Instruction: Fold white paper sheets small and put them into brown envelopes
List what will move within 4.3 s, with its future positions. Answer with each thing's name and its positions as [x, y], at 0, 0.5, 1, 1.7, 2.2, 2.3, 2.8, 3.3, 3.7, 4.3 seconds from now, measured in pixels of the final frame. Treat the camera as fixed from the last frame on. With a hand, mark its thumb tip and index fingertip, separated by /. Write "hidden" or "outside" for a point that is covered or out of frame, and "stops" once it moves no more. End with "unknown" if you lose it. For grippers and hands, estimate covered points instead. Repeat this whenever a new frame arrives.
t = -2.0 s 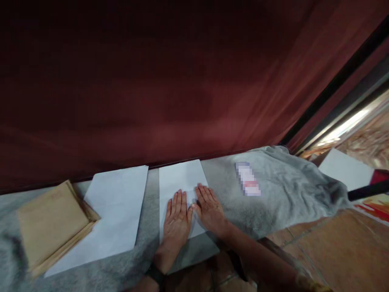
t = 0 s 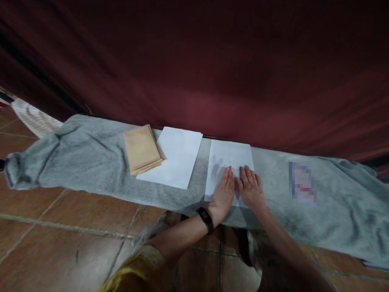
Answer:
creased white paper sheet: [231, 170] [231, 170] [231, 170] [231, 170] [231, 170] [231, 170] [231, 170] [231, 170] [231, 170] [235, 177]
left hand: [232, 188]/[235, 176] [227, 173]/[229, 161] [217, 164]/[213, 154] [226, 178]/[225, 164] [227, 167]/[225, 155] [232, 165]/[233, 154] [227, 159]/[230, 149] [216, 153]/[212, 144] [216, 156]/[212, 147] [224, 166]/[223, 155]
right hand: [239, 181]/[242, 169] [231, 170]/[230, 161] [246, 168]/[251, 159] [237, 179]/[243, 166] [244, 167]/[246, 158] [239, 160]/[238, 153] [229, 153]/[228, 147] [246, 156]/[252, 151] [251, 163]/[252, 162] [252, 173]/[252, 176]

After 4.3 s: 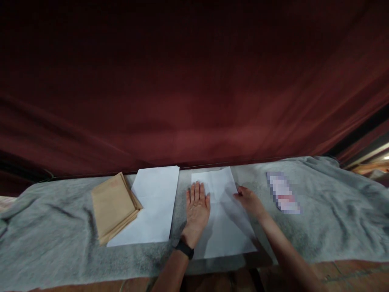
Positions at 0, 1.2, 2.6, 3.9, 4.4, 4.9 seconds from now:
left hand: [206, 197]/[203, 185] [206, 187]/[203, 177] [227, 222]/[223, 206] [206, 226]/[201, 207] [217, 230]/[217, 210] [210, 229]/[206, 209]
right hand: [236, 195]/[237, 199] [214, 187]/[215, 177] [227, 207]/[222, 193] [228, 219]/[229, 201] [218, 223]/[216, 205] [228, 219]/[230, 200]

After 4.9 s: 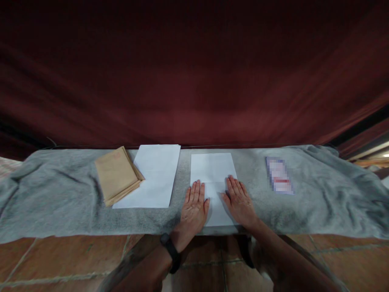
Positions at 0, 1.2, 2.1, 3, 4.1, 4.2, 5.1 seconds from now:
left hand: [206, 201]/[204, 183] [217, 206]/[215, 190] [210, 204]/[206, 187] [212, 201]/[213, 184] [205, 197]/[198, 180] [210, 201]/[208, 184] [206, 191]/[202, 177]
right hand: [223, 195]/[227, 178] [221, 195]/[220, 180] [218, 201]/[219, 184] [214, 200]/[215, 182] [228, 194]/[235, 178] [221, 199]/[225, 181] [223, 191]/[228, 179]

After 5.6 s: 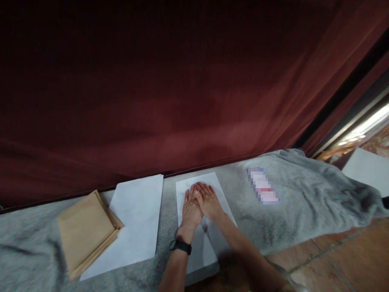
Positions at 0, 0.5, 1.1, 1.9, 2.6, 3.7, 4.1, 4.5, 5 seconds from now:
left hand: [202, 201]/[203, 188] [190, 193]/[185, 183] [208, 225]/[204, 206] [210, 244]/[195, 220] [208, 243]/[204, 222] [211, 245]/[205, 223] [207, 240]/[203, 220] [199, 239]/[187, 224] [208, 234]/[205, 215]
right hand: [196, 193]/[195, 186] [201, 189]/[202, 180] [195, 208]/[195, 196] [220, 226]/[219, 206] [213, 238]/[209, 217] [204, 237]/[203, 218] [212, 232]/[211, 214] [214, 229]/[217, 211] [215, 228]/[213, 211]

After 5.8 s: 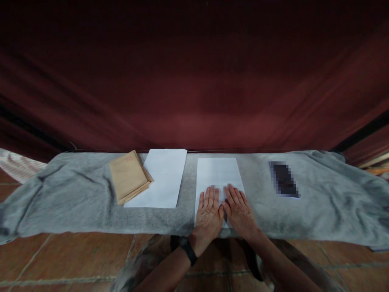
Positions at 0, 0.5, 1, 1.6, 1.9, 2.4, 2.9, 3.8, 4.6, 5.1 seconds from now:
left hand: [219, 207]/[218, 190] [215, 207]/[209, 190] [212, 207]/[208, 189] [224, 209]/[223, 193] [225, 210]/[223, 194] [225, 210]/[223, 194] [226, 211]/[224, 194] [213, 190]/[209, 178] [216, 179]/[217, 166] [219, 180]/[221, 167]
right hand: [226, 205]/[224, 189] [230, 203]/[234, 187] [231, 203]/[236, 187] [228, 207]/[224, 193] [228, 208]/[229, 191] [234, 206]/[236, 190] [240, 199]/[241, 184] [230, 194]/[229, 180] [223, 177]/[224, 168] [214, 168]/[213, 164]

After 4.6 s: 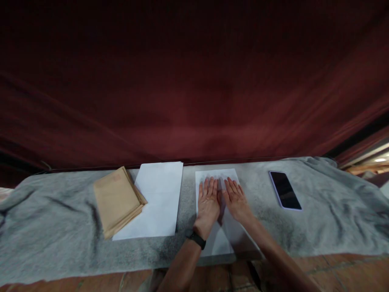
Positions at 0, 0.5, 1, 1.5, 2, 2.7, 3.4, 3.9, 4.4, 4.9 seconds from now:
left hand: [217, 195]/[217, 180] [219, 195]/[221, 180] [216, 195]/[216, 183] [207, 194]/[203, 182] [229, 213]/[225, 197] [206, 194]/[200, 183] [209, 202]/[206, 188] [218, 241]/[223, 218] [209, 254]/[224, 232] [192, 219]/[199, 203]
right hand: [224, 192]/[224, 181] [214, 183]/[212, 176] [215, 183]/[213, 174] [233, 184]/[233, 174] [215, 189]/[212, 179] [229, 185]/[232, 173] [233, 205]/[232, 190] [254, 213]/[243, 201] [254, 220]/[242, 204] [250, 210]/[241, 204]

